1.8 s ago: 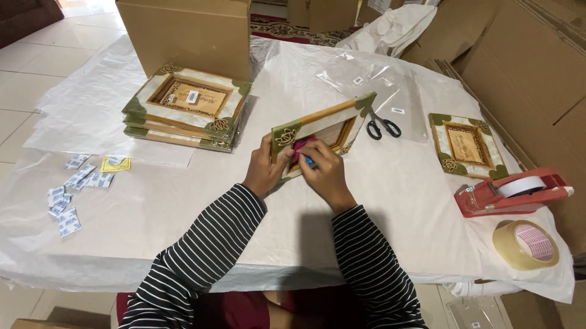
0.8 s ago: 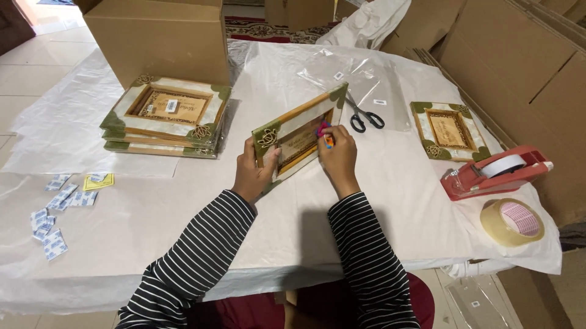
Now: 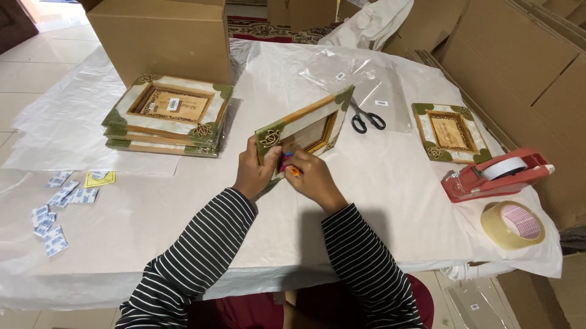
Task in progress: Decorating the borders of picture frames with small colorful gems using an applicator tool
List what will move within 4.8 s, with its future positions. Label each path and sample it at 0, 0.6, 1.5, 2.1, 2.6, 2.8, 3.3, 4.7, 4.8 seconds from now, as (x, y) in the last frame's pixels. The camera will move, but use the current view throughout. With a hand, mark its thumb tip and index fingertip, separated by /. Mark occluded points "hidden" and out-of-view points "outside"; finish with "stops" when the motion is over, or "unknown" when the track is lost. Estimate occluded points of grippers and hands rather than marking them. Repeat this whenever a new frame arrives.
white and gold picture frame with green corners: (303, 138) (309, 135) (295, 133) (293, 135) (293, 135) (294, 135) (297, 134) (318, 154) (316, 152)
small multicolored cloth: (287, 163) (288, 164) (294, 132) (310, 126) (310, 141) (304, 148) (283, 163) (308, 155) (320, 150)
left hand: (279, 149)/(269, 137) (277, 152)/(269, 140) (267, 143)/(259, 131) (268, 142)/(263, 132) (268, 142)/(262, 134) (268, 142)/(263, 133) (270, 145)/(265, 136) (289, 155)/(270, 137) (288, 154)/(269, 137)
right hand: (284, 170)/(283, 166) (285, 160)/(282, 157) (272, 159)/(292, 127) (305, 138)/(312, 121) (313, 148)/(311, 140) (304, 151)/(302, 145) (283, 166)/(278, 164) (316, 149)/(315, 149) (328, 143)/(328, 143)

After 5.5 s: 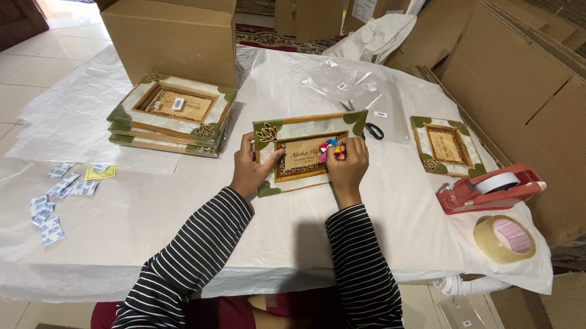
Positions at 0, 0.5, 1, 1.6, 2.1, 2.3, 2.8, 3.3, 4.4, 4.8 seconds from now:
small multicolored cloth: (331, 150) (297, 163) (278, 177) (328, 148) (281, 169) (285, 167) (317, 159) (320, 161) (280, 176) (282, 175)
left hand: (283, 153)/(264, 135) (279, 152)/(261, 135) (277, 150)/(259, 136) (279, 151)/(261, 136) (276, 150)/(260, 135) (274, 149)/(260, 135) (272, 151)/(261, 137) (267, 151)/(262, 134) (286, 163)/(280, 150) (277, 144)/(277, 159)
right hand: (337, 146)/(339, 146) (292, 164)/(294, 157) (277, 178)/(275, 174) (326, 149)/(330, 146) (277, 175)/(277, 168) (284, 170)/(285, 166) (317, 160)/(317, 158) (317, 160)/(322, 158) (279, 180)/(283, 178) (278, 181)/(280, 182)

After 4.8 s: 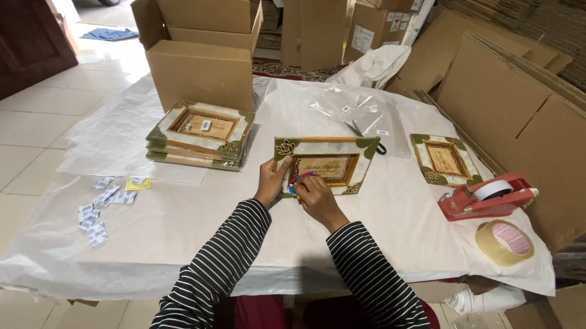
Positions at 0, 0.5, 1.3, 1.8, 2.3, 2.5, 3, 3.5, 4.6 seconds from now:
small multicolored cloth: (299, 184) (297, 169) (296, 180) (293, 179) (294, 177) (296, 174) (323, 158) (314, 163) (300, 174)
left hand: (295, 156)/(294, 169) (294, 153)/(294, 166) (294, 162)/(293, 168) (290, 164)/(292, 165) (291, 163)/(294, 164) (293, 163)/(296, 163) (296, 161)/(298, 163) (291, 161)/(290, 160) (287, 162)/(281, 154)
right hand: (295, 189)/(296, 190) (295, 177)/(290, 172) (296, 180)/(292, 177) (294, 179)/(293, 179) (296, 180)/(293, 179) (300, 179)/(297, 177) (325, 163)/(321, 160) (316, 169)/(309, 159) (307, 176)/(298, 174)

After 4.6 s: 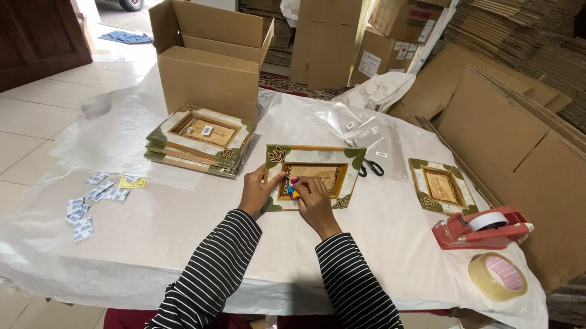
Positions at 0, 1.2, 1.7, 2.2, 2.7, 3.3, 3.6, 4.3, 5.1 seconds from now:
small multicolored cloth: (295, 187) (304, 185) (291, 190) (297, 188) (325, 177) (302, 176) (327, 175) stops
left hand: (283, 174)/(278, 166) (279, 174)/(275, 176) (278, 176)/(272, 172) (279, 176)/(273, 172) (283, 175)/(275, 172) (279, 171)/(272, 164) (282, 173)/(272, 163) (284, 176)/(270, 162) (281, 177)/(267, 164)
right hand: (302, 191)/(293, 188) (310, 186)/(304, 180) (291, 195)/(289, 187) (302, 188)/(299, 185) (329, 181)/(327, 176) (306, 188)/(302, 179) (321, 181)/(328, 172) (324, 182)/(326, 175) (320, 178)/(323, 172)

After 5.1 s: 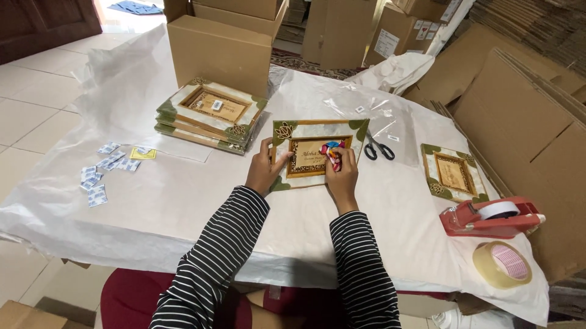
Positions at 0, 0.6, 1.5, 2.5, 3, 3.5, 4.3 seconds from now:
white and gold picture frame with green corners: (318, 154) (318, 156) (316, 154) (322, 158) (319, 154) (308, 156) (306, 157)
small multicolored cloth: (332, 153) (332, 154) (298, 155) (304, 160) (297, 163) (328, 149) (299, 163)
left hand: (291, 154)/(276, 140) (290, 155)/(276, 141) (286, 153)/(275, 141) (294, 160)/(279, 140) (296, 155)/(283, 139) (281, 147)/(267, 138) (273, 144)/(266, 139)
right hand: (330, 157)/(333, 151) (331, 161)/(334, 154) (295, 166)/(298, 155) (308, 167)/(304, 162) (297, 173)/(295, 173) (330, 160)/(331, 156) (302, 170)/(302, 167)

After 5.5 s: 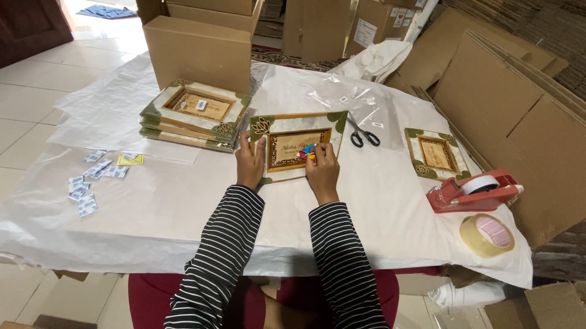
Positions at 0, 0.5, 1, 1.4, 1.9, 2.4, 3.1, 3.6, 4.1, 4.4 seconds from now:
small multicolored cloth: (309, 152) (277, 162) (300, 137) (274, 155) (284, 145) (302, 141) (313, 139) (274, 153) (321, 139) (314, 140)
right hand: (313, 157)/(312, 153) (276, 167)/(276, 166) (299, 157)/(300, 137) (275, 165)/(270, 159) (286, 159)/(283, 140) (302, 148)/(302, 139) (313, 145)/(319, 137) (279, 162)/(274, 150) (319, 148)/(326, 139) (314, 144)/(319, 136)

